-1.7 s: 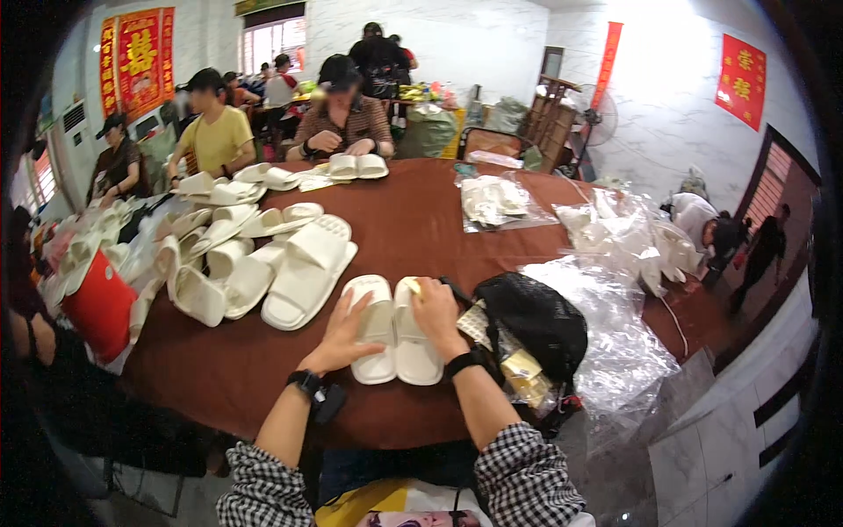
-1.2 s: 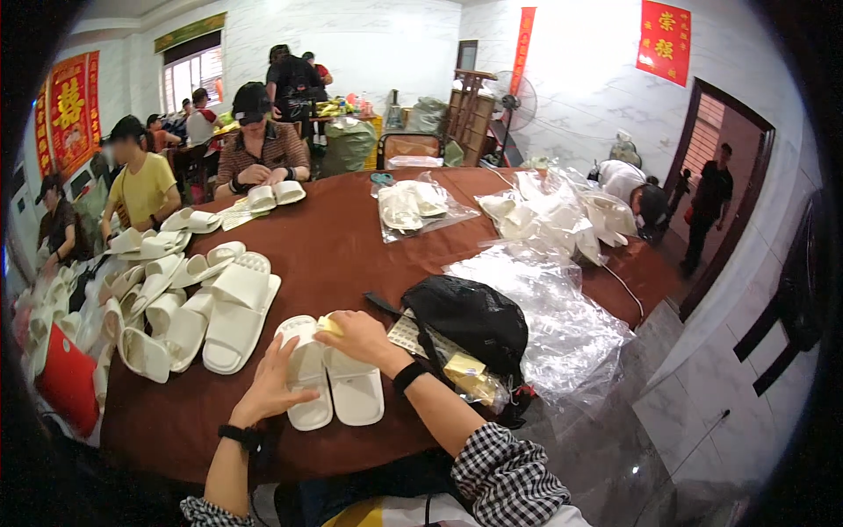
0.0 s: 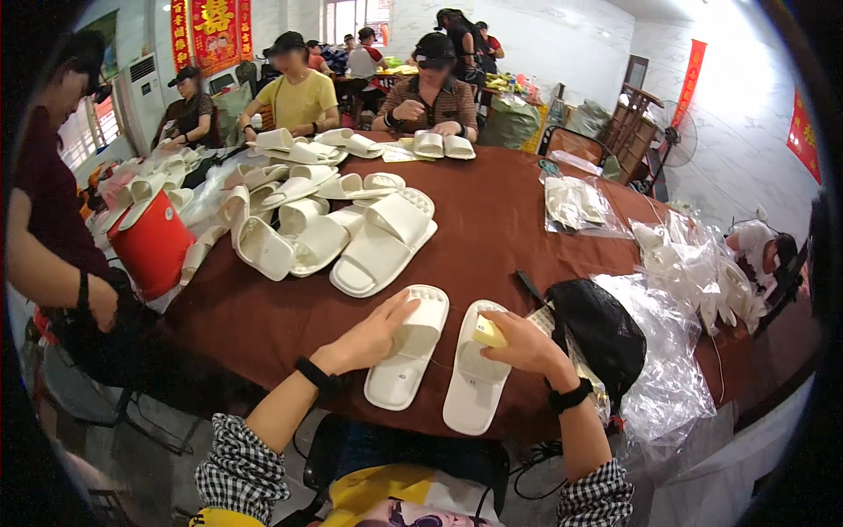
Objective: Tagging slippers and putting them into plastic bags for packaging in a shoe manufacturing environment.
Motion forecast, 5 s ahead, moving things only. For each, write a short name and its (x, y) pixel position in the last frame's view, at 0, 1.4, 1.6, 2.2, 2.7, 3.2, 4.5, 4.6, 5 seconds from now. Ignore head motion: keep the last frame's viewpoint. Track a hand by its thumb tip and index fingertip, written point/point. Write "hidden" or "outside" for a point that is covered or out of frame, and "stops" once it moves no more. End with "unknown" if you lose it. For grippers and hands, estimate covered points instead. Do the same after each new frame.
white slipper: (407, 347) (400, 339) (399, 340) (395, 338) (386, 330) (369, 299) (327, 237) (331, 204) (321, 244)
white slipper: (478, 368) (449, 370) (449, 370) (451, 366) (432, 358) (346, 238) (343, 139) (332, 103) (343, 201)
yellow size sticker stack: (489, 332) (473, 332) (472, 333) (472, 330) (481, 325) (487, 324) (445, 378) (444, 378) (436, 383)
left hand: (394, 335)/(416, 301) (417, 404)/(446, 376) (415, 405)/(443, 380) (411, 398)/(438, 380) (384, 379)/(403, 359) (329, 279)/(308, 282) (309, 190)/(324, 164) (300, 163)/(315, 132) (322, 248)/(327, 216)
right hand: (483, 354)/(482, 313) (458, 349)/(469, 321) (456, 350)/(471, 320) (455, 344)/(473, 316) (461, 333)/(472, 311) (465, 328)/(481, 307) (437, 391)/(447, 361) (437, 391)/(445, 362) (428, 396)/(439, 362)

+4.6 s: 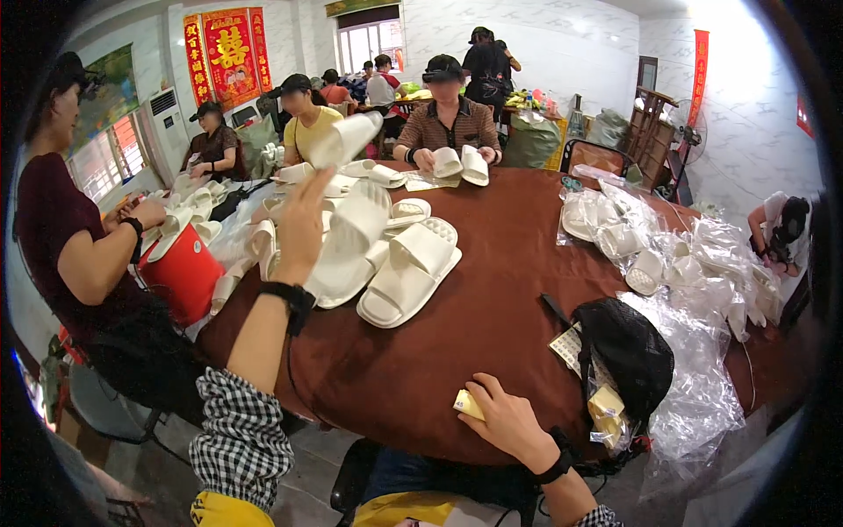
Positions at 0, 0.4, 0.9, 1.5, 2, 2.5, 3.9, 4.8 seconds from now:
white slipper: (349, 240) (345, 278) stops
white slipper: (344, 140) (365, 235) stops
yellow size sticker stack: (469, 404) (461, 409) (450, 457) (681, 195) (596, 283) (619, 245) (661, 121) (768, 159)
clear plastic bag: (645, 269) (645, 269) (645, 269) (645, 269) (635, 273) (620, 232) (593, 196) (624, 130)
white slipper: (644, 270) (644, 270) (644, 270) (644, 270) (636, 274) (614, 232) (540, 245) (512, 298)
white slipper: hidden hidden hidden hidden hidden (632, 245) (580, 246) (554, 343)
left hand: (319, 199)/(331, 168) (347, 280)/(351, 248) (415, 373)/(431, 342) (439, 399)/(455, 365) (434, 407)/(449, 371) (442, 412)/(459, 372) (456, 402)/(463, 366) (476, 389)/(487, 345)
right hand: (462, 417)/(470, 388) (453, 422)/(464, 389) (445, 473)/(442, 426) (685, 208)/(684, 192) (600, 294)/(603, 290) (622, 251)/(624, 254) (639, 120)/(624, 126) (756, 144)/(749, 139)

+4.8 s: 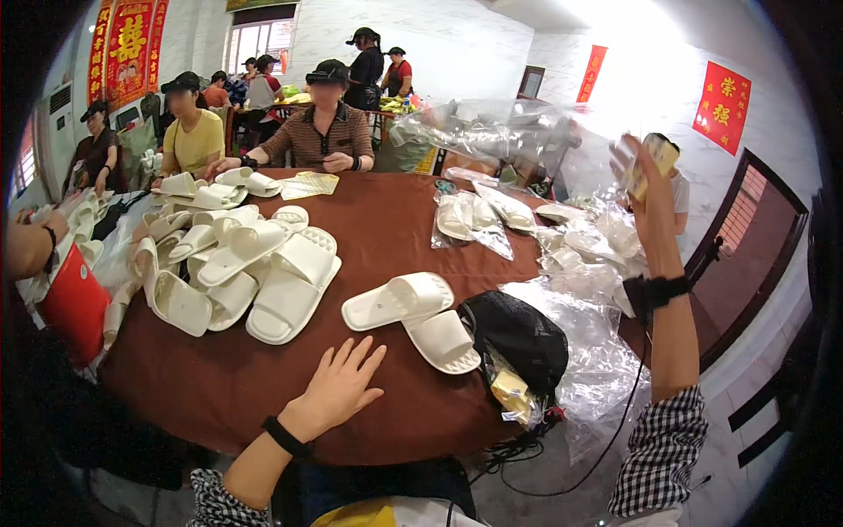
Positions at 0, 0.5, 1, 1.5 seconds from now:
yellow size sticker stack: (655, 163) (673, 283) (671, 349) (663, 377)
clear plastic bag: (507, 138) (564, 301) (597, 316) (596, 333)
left hand: (379, 393)/(381, 349) (462, 399)/(480, 352) (527, 270)/(489, 256) (537, 277)/(535, 277)
right hand: (643, 151)/(636, 146) (655, 285)/(655, 274) (657, 347)/(668, 325) (648, 380)/(660, 357)

